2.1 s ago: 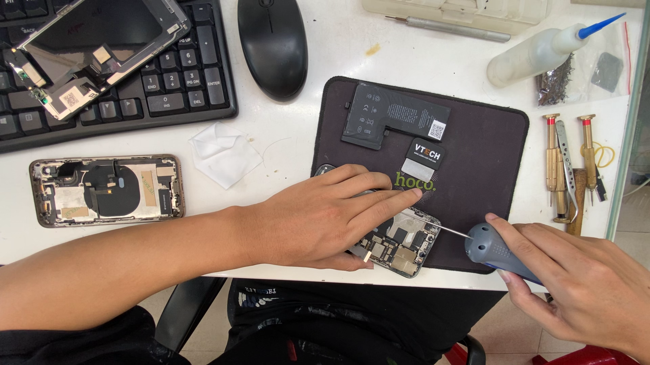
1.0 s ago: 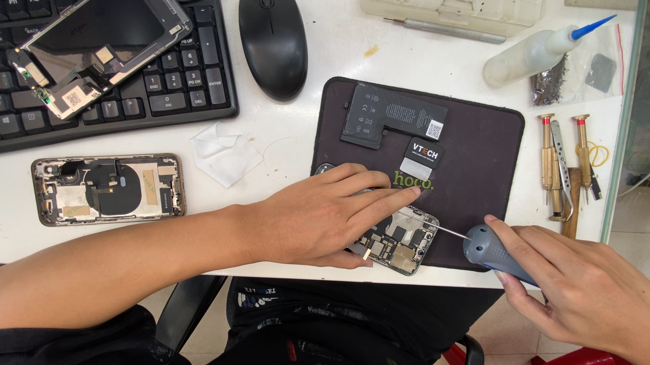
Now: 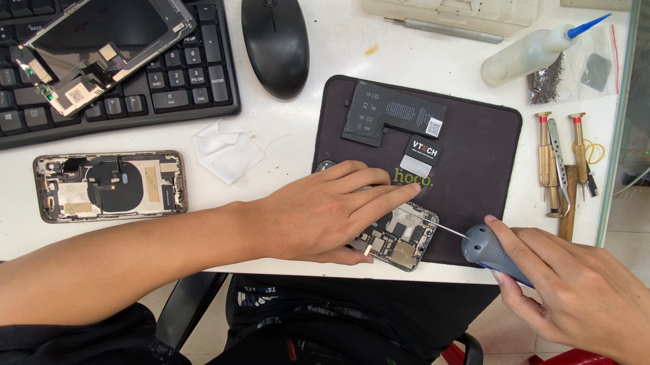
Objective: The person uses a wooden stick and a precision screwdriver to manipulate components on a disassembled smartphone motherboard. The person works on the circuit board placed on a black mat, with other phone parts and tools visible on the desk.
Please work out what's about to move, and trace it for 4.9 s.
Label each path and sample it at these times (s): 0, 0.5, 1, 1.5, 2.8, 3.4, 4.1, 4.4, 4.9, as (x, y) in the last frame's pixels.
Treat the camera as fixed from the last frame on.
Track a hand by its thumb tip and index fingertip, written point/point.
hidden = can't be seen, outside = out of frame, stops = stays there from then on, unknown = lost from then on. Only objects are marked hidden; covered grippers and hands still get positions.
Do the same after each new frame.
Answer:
grey electric rotary screwdriver tool: (495, 252) (493, 251) (493, 252) (494, 251) (495, 249) (483, 279) (417, 276) (453, 267) (466, 258)
opened smartphone with motherboard: (376, 217) (376, 217) (376, 216) (376, 216) (377, 215) (365, 201) (359, 196) stops
left hand: (367, 266)/(412, 186) (367, 267)/(412, 186) (368, 265)/(413, 186) (367, 265)/(412, 187) (369, 261)/(413, 184) (402, 262)/(407, 212) (330, 195)/(341, 204) (237, 137)/(239, 142) (250, 143)/(257, 126)
right hand: (502, 277)/(490, 219) (501, 277)/(492, 219) (502, 278)/(490, 218) (502, 277)/(492, 218) (503, 277)/(493, 217) (485, 293)/(483, 241) (422, 290)/(412, 241) (458, 278)/(455, 233) (467, 261)/(470, 223)

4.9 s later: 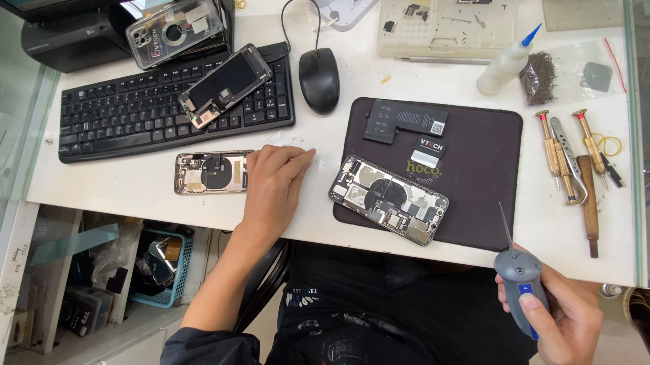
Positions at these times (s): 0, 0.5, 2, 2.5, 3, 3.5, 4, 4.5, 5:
grey electric rotary screwdriver tool: (522, 286) (514, 263) (540, 291) (548, 291) (551, 289) stops
opened smartphone with motherboard: (389, 200) (391, 205) (393, 217) stops
left hand: (306, 166)/(311, 153) (387, 253)/(413, 186) (383, 282)/(428, 200) (386, 283)/(432, 200) (388, 285)/(434, 200) stops
right hand: (522, 288)/(524, 249) (518, 284)/(514, 228) (561, 318)/(528, 251) (568, 321)/(533, 254) (573, 317)/(539, 254) (572, 314)/(540, 253) (572, 320)/(541, 258) (575, 320)/(541, 257) (576, 317)/(540, 253)

